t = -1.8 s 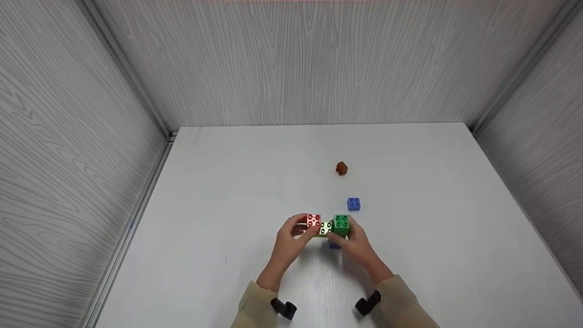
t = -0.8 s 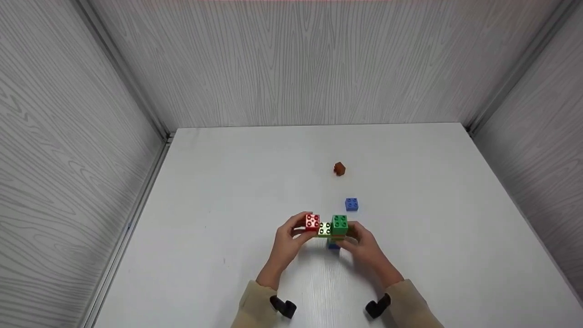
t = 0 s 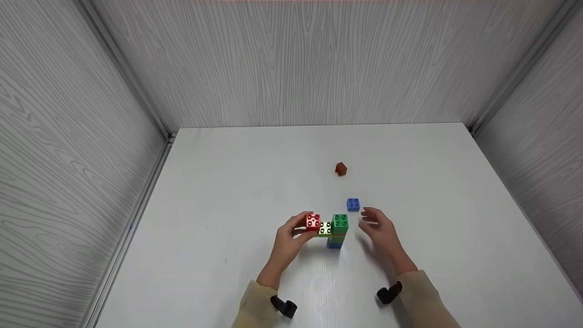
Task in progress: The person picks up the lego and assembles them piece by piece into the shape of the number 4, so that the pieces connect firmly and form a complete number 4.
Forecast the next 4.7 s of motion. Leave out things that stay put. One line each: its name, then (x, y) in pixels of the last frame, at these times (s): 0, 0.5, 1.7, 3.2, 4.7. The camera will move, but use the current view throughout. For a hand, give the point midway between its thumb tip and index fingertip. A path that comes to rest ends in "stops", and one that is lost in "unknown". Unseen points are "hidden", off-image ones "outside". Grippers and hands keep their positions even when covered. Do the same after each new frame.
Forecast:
light blue lego brick: (353, 204) (353, 204) (352, 206) (354, 206) (343, 217)
right hand: (358, 211) (356, 200) (348, 200) (349, 201) (340, 212)

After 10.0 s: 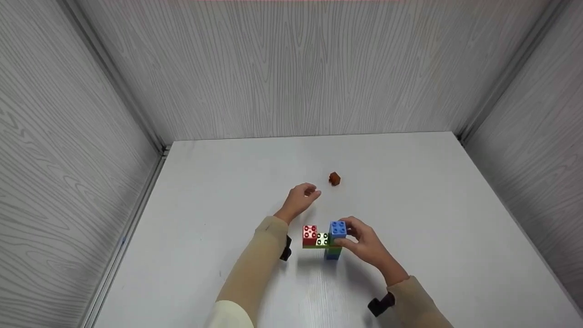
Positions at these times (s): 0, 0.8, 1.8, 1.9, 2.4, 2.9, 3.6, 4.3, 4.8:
brown lego brick: (334, 179) (334, 179) (335, 178) (334, 178) (335, 177) (333, 177) (325, 189) (314, 193) (306, 198)
left hand: (315, 186) (328, 177) (330, 177) (330, 177) (333, 175) (331, 177) (326, 186) (315, 189) (305, 193)

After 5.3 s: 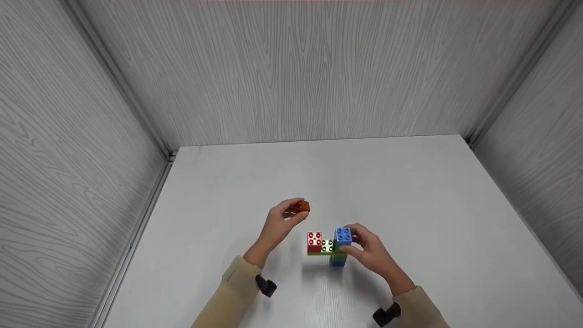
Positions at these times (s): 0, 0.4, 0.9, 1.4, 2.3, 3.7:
brown lego brick: (302, 207) (300, 213) (305, 226) (312, 234) stops
left hand: (302, 202) (299, 208) (307, 222) (314, 230) (317, 233) (312, 230)

